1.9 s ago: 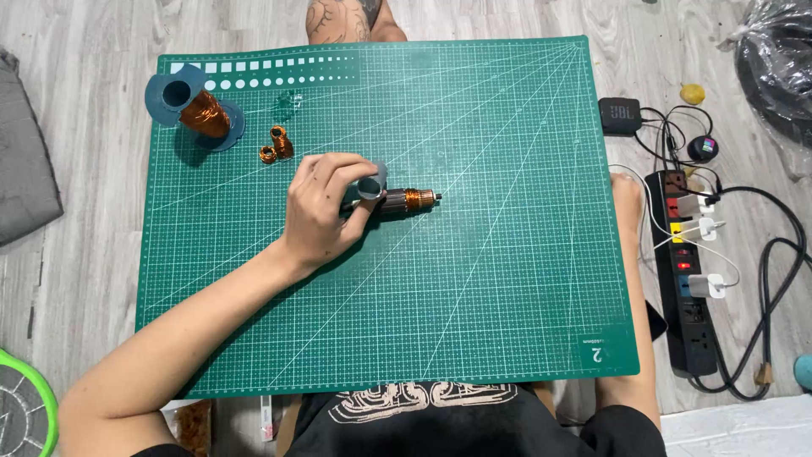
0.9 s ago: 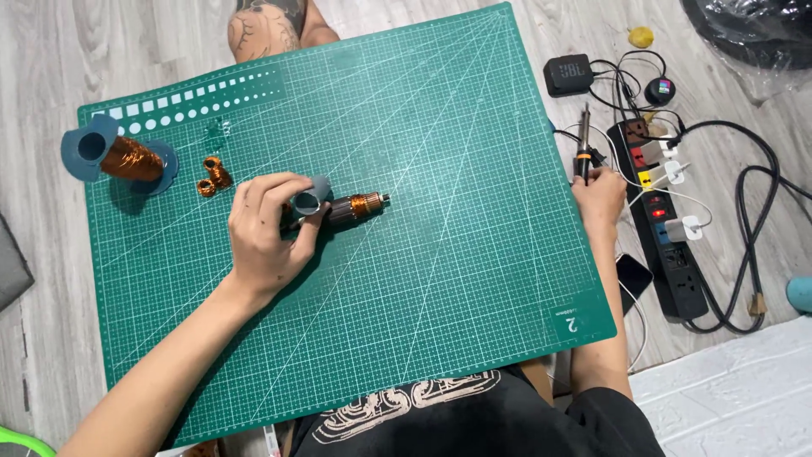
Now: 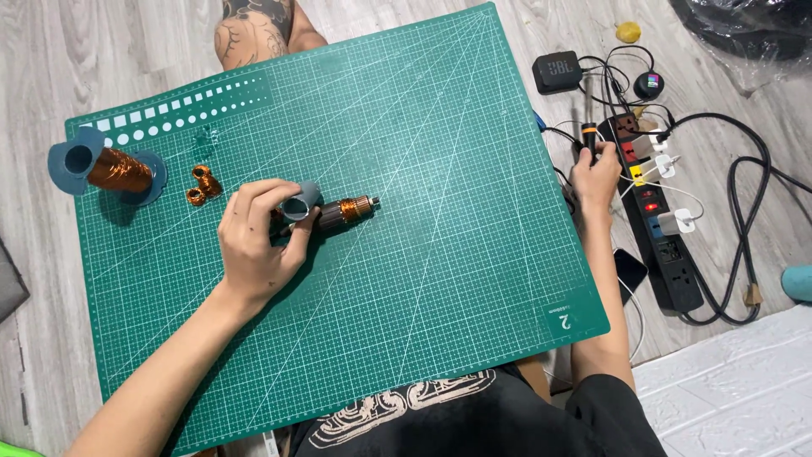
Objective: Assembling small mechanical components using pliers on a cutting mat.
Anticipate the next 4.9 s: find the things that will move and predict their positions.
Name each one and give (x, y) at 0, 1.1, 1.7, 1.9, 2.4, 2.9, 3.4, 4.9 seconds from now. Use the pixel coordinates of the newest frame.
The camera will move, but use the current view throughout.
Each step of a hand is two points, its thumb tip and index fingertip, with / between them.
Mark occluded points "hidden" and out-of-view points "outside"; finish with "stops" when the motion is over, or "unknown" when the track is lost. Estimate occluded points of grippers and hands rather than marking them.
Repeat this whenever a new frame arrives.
black and orange soldering iron: (589, 131) (581, 97) (598, 134) (584, 140) (568, 143) (564, 141) (571, 155) (571, 155)
blue-handled cutting pliers: (539, 123) (539, 123) (539, 123) (539, 123) (539, 123) (539, 123) (532, 106) (600, 21)
right hand: (587, 148)/(598, 146) (576, 117)/(572, 115) (591, 150)/(598, 153) (573, 158)/(583, 156) (559, 164)/(569, 155) (548, 151)/(570, 133) (521, 129)/(523, 130) (596, 26)/(589, 25)

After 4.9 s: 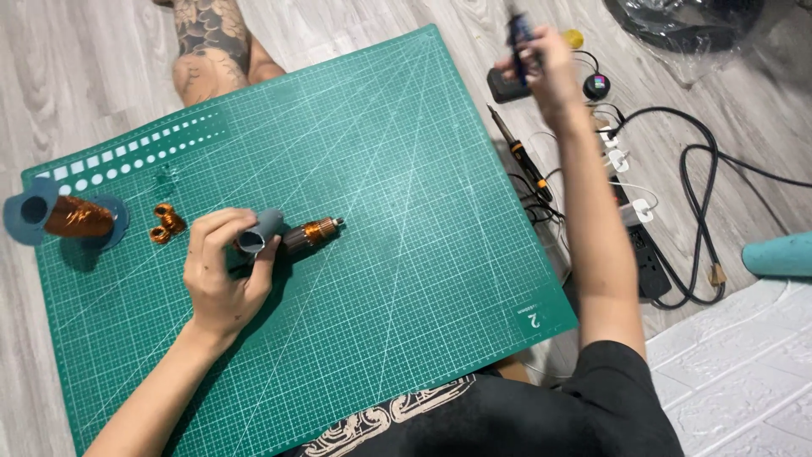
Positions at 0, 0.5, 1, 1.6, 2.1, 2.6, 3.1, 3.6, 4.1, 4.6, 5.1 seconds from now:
grey plastic tube: (260, 232) (250, 232) (244, 243) (240, 247) (236, 243) (244, 240) (246, 250) (253, 250) (253, 249) (243, 243) (244, 243)
blue-handled cutting pliers: (520, 41) (218, 190) (36, 333) (88, 297) (66, 307) (58, 353) (23, 388) (53, 379) (83, 363) (7, 378) (91, 337)
left hand: (273, 234)/(246, 219) (271, 238)/(239, 205) (266, 254)/(233, 219) (263, 256)/(227, 223) (259, 253)/(220, 215) (262, 255)/(241, 220) (270, 260)/(240, 231) (277, 260)/(247, 231) (278, 261)/(246, 230) (267, 250)/(238, 227) (266, 251)/(238, 226)
right hand: (535, 41)/(529, 39) (428, 97)/(405, 131) (351, 183)/(343, 213) (343, 160)/(358, 200) (317, 196)/(328, 202) (318, 234)/(322, 211) (312, 253)/(280, 216) (312, 260)/(285, 222) (319, 255)/(300, 222) (313, 231)/(289, 193) (315, 232)/(306, 192)

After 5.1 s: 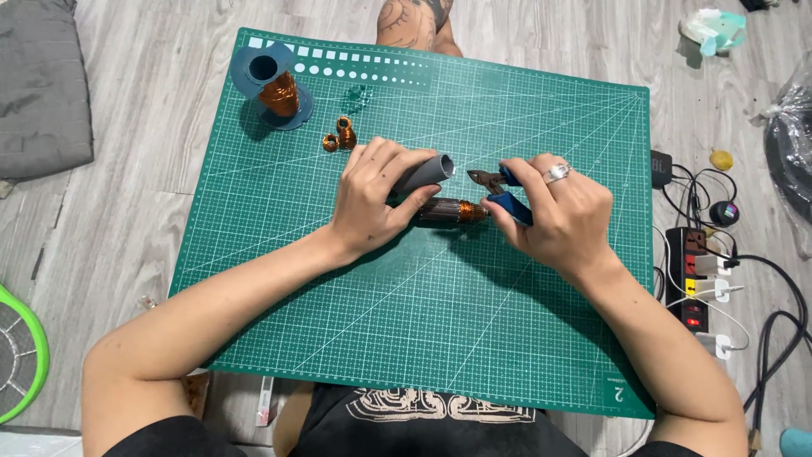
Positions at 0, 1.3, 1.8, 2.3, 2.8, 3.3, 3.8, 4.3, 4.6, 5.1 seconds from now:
grey plastic tube: (426, 173) (431, 167) (424, 194) (437, 201) (436, 202) (435, 196) (434, 197) (435, 194) (434, 192) (439, 185)
blue-handled cutting pliers: (502, 189) (506, 188) (488, 202) (482, 202) (477, 202) (478, 202) (474, 204) (473, 209) (473, 210) (479, 207)
left hand: (438, 190)/(432, 156) (441, 195)/(437, 152) (439, 213)/(439, 184) (437, 224)/(440, 185) (438, 224)/(439, 186) (441, 219)/(432, 188) (441, 220)/(429, 190) (446, 221)/(429, 194) (447, 214)/(427, 190) (442, 207)/(434, 176)
right hand: (486, 198)/(510, 161) (489, 198)/(501, 160) (476, 216)/(488, 171) (468, 213)/(485, 167) (462, 214)/(481, 171) (464, 210)/(482, 172) (460, 214)/(477, 181) (459, 218)/(475, 180) (456, 220)/(474, 184) (464, 215)/(476, 183)

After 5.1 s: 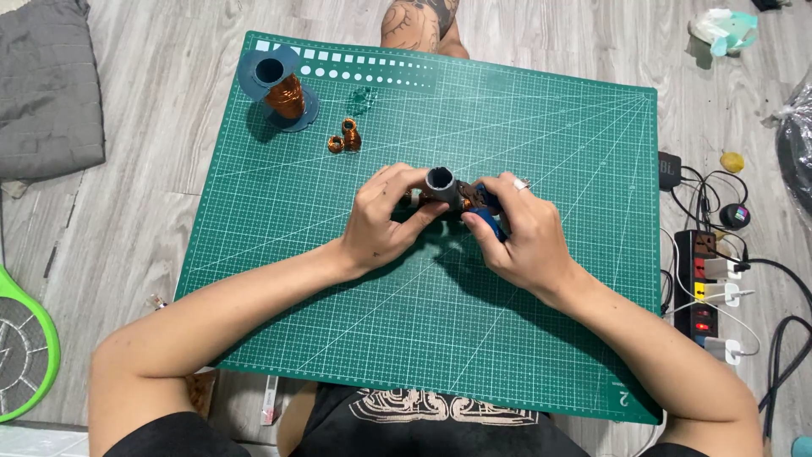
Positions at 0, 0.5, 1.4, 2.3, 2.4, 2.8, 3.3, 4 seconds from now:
left hand: (445, 208)/(437, 177) (441, 202)/(435, 167) (439, 203)/(439, 166) (427, 193)/(433, 171) (428, 192)/(434, 173) (425, 194)/(430, 180) (426, 199)/(433, 195) (421, 190)/(430, 204)
right hand: (467, 216)/(479, 184) (465, 218)/(478, 184) (468, 218)/(479, 183) (468, 224)/(470, 193) (467, 229)/(467, 197) (466, 234)/(468, 205) (467, 238)/(464, 205) (466, 238)/(472, 204)

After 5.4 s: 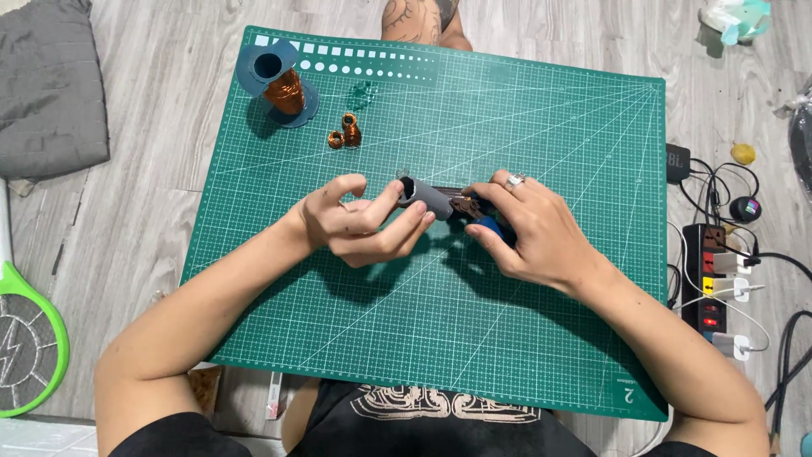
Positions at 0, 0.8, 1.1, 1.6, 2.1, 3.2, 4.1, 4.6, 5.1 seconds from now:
grey plastic tube: (424, 197) (427, 201) (428, 197) (427, 201) (426, 200) (441, 220) (429, 180) (430, 201) (433, 198)
blue-handled cutting pliers: (482, 217) (486, 212) (493, 206) (489, 213) (488, 212) (507, 208) (500, 204) (492, 206) (491, 206)
left hand: (416, 213)/(429, 212) (417, 183)/(429, 210) (416, 182)/(432, 206) (420, 182)/(431, 212) (416, 180)/(441, 213) (434, 198)/(454, 232) (438, 195)/(436, 155) (446, 212)/(431, 184) (446, 211)/(432, 188)
right hand: (470, 232)/(471, 189) (473, 227)/(481, 194) (479, 213)/(485, 183) (473, 225)/(477, 179) (470, 225)/(482, 185) (470, 242)/(481, 212) (480, 213)/(486, 172) (488, 215)/(486, 169) (488, 215)/(487, 170)

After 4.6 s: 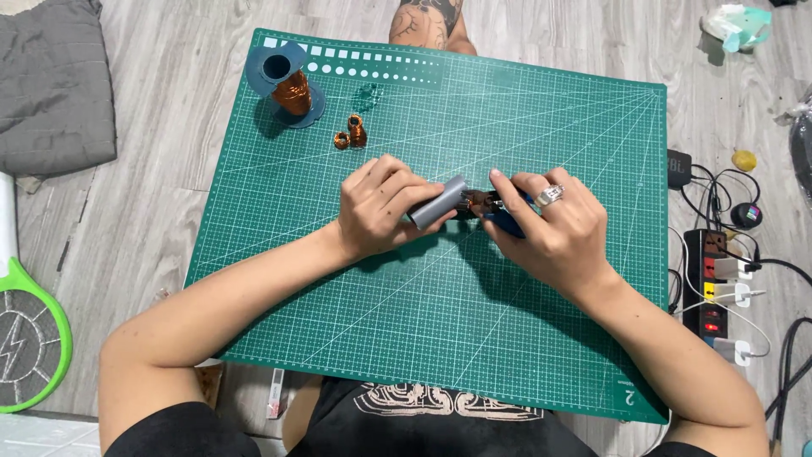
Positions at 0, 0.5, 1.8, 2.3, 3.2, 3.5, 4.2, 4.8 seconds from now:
right hand: (493, 218)/(493, 173) (493, 218)/(493, 174) (470, 221)/(484, 184) (475, 214)/(490, 185) (467, 220)/(483, 186) stops

